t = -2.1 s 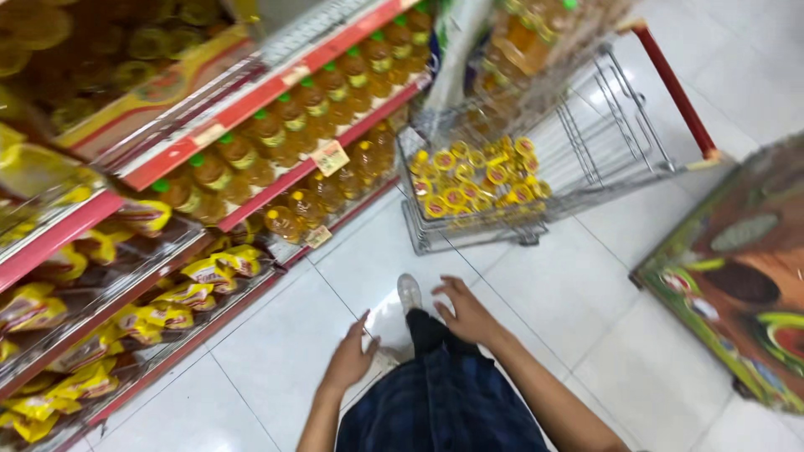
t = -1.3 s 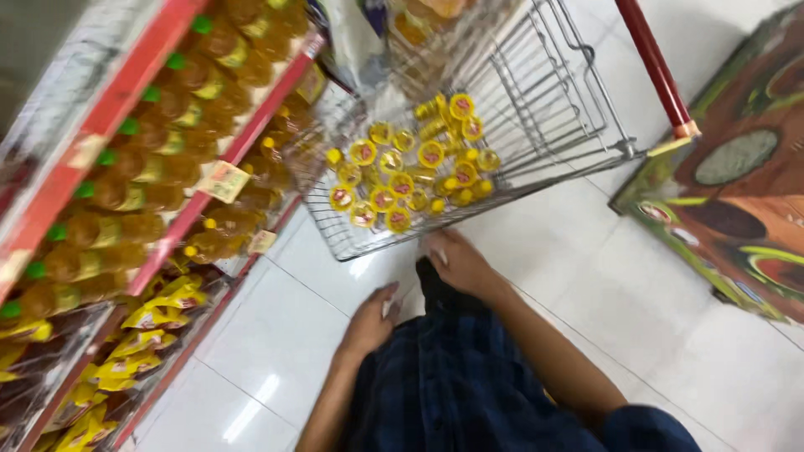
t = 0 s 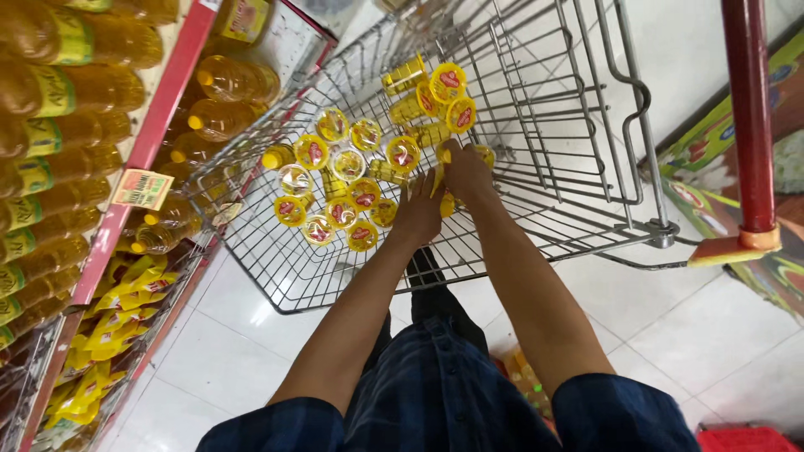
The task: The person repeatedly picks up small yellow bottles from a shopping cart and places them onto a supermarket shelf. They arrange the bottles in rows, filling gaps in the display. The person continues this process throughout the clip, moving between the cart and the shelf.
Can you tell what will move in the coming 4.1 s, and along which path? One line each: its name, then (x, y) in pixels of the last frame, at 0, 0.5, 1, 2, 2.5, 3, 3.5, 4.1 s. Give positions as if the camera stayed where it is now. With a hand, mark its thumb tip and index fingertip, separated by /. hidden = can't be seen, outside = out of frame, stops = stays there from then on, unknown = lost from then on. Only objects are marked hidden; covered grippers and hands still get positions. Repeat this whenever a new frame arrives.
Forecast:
small yellow-capped oil bottle: (445, 166) (390, 259) (279, 444) outside outside outside hidden hidden
left hand: (436, 216)/(443, 183) (396, 273)/(375, 237) (313, 426)/(278, 405) outside outside outside unknown
right hand: (449, 163)/(447, 149) (396, 267)/(391, 244) (282, 450)/(265, 429) outside outside outside unknown

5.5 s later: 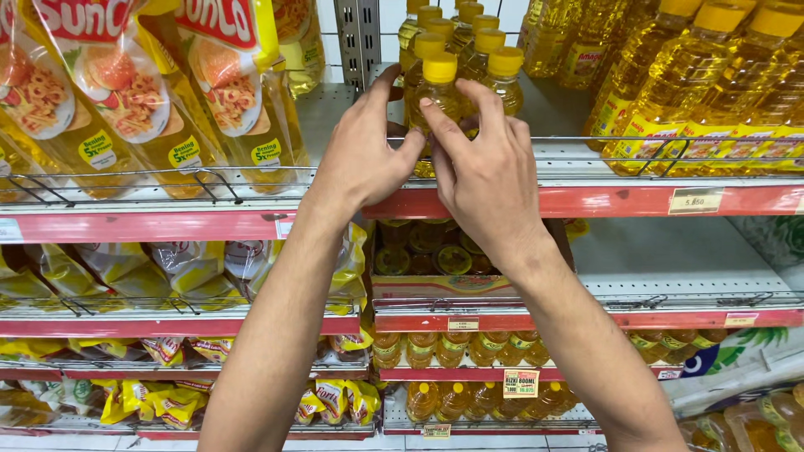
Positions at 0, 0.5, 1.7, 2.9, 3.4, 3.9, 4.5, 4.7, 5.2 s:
left hand: (416, 130)/(400, 66) (427, 132)/(413, 99) (454, 208)/(399, 118) outside outside outside outside outside outside
right hand: (436, 141)/(427, 101) (506, 103)/(511, 88) (529, 195)/(554, 144) outside outside outside outside outside outside

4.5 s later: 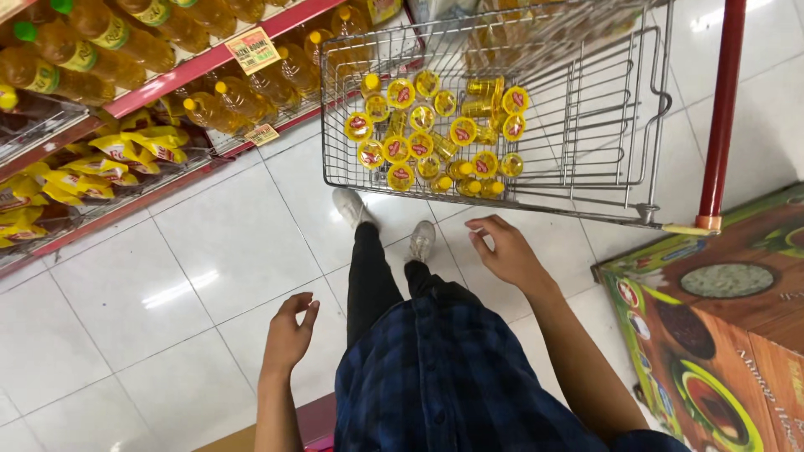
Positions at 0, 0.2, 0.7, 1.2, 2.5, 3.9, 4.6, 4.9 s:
small yellow-capped oil bottle: (441, 185) (441, 185) (441, 185) (441, 185) (456, 170) (194, 378) outside outside
left hand: (317, 301)/(312, 295) (331, 272)/(328, 267) (323, 175)/(321, 170) (395, 156)/(401, 148) (445, 184)/(447, 170) (219, 387)/(213, 358) (6, 261)/outside outside
right hand: (474, 238)/(466, 226) (471, 229)/(466, 219) (473, 230)/(473, 225) (451, 178)/(454, 174) (449, 171)/(464, 166) (190, 383)/(178, 345) (52, 225)/(26, 198) outside

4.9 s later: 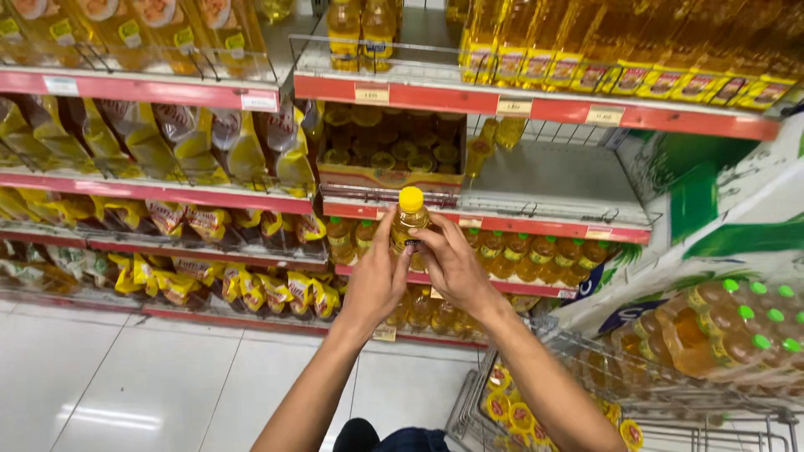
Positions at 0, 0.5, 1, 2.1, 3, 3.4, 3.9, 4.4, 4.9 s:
small yellow-capped oil bottle: (410, 226) (419, 11) (417, 8) (415, 19) stops
left hand: (410, 246)/(394, 202) (408, 37)/outside (409, 19)/outside (412, 49)/(426, 26) (414, 90)/(430, 24) (415, 96)/(427, 29) (418, 95)/(425, 28) (417, 97)/(428, 27) (448, 213)/(470, 157)
right hand: (423, 246)/(410, 230) (422, 36)/(404, 0) (418, 30)/outside (419, 50)/(418, 53) (424, 59)/(429, 34) (421, 57)/(422, 56) (416, 47)/(424, 61) (420, 57)/(429, 65) (459, 182)/(460, 168)

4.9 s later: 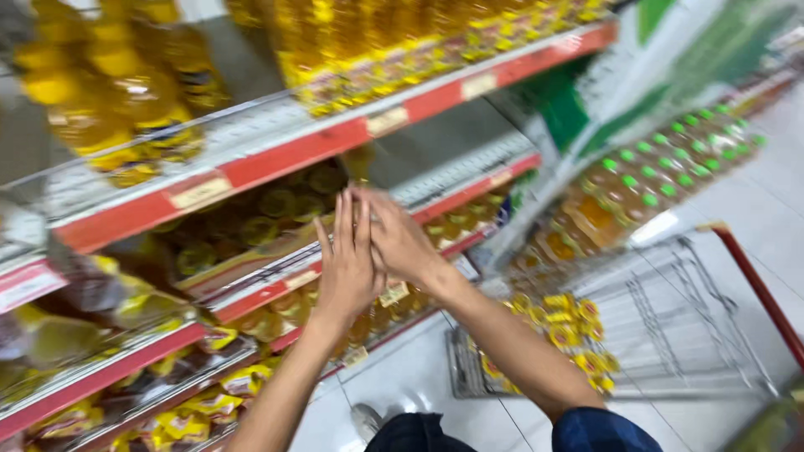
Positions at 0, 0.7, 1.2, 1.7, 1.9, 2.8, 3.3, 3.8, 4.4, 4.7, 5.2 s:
small yellow-capped oil bottle: hidden hidden hidden (580, 388) (580, 388) (580, 388) (572, 379) (578, 360) outside outside outside
left hand: (374, 267)/(368, 205) outside outside outside outside (578, 382)/(576, 379) (564, 390)/(558, 372) (575, 387)/(552, 366) outside outside outside
right hand: (368, 229)/(359, 213) outside outside outside outside (617, 364)/(613, 359) (576, 382)/(566, 370) (591, 353)/(586, 349) outside outside outside

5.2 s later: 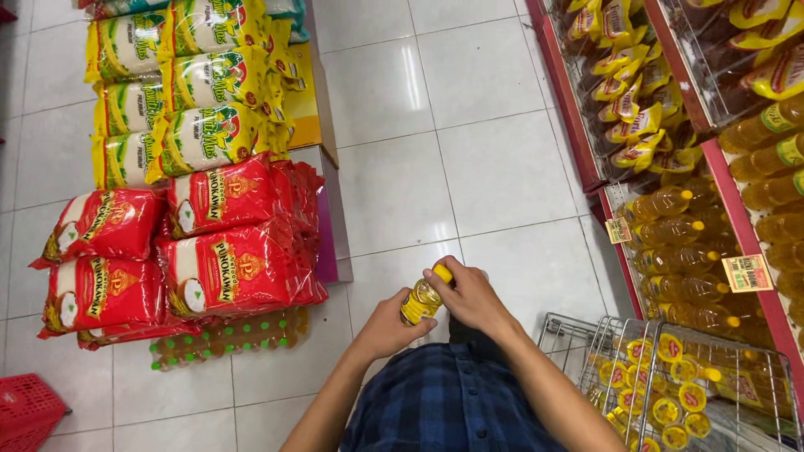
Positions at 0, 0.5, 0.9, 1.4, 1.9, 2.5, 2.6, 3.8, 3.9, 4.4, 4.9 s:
small yellow-capped oil bottle: (425, 296) (488, 222) (524, 168) (568, 93) (596, 86) (795, 84) outside outside outside outside outside
left hand: (434, 325)/(422, 307) (486, 225)/(503, 238) (524, 186)/(525, 173) (547, 107)/(554, 99) (580, 81)/(595, 78) (765, 88)/outside outside outside outside outside outside
right hand: (429, 274)/(432, 275) (488, 187)/(482, 184) (521, 150)/(518, 142) (575, 90)/(567, 90) (581, 99)/(608, 101) (738, 121)/outside (776, 114)/outside outside outside outside outside

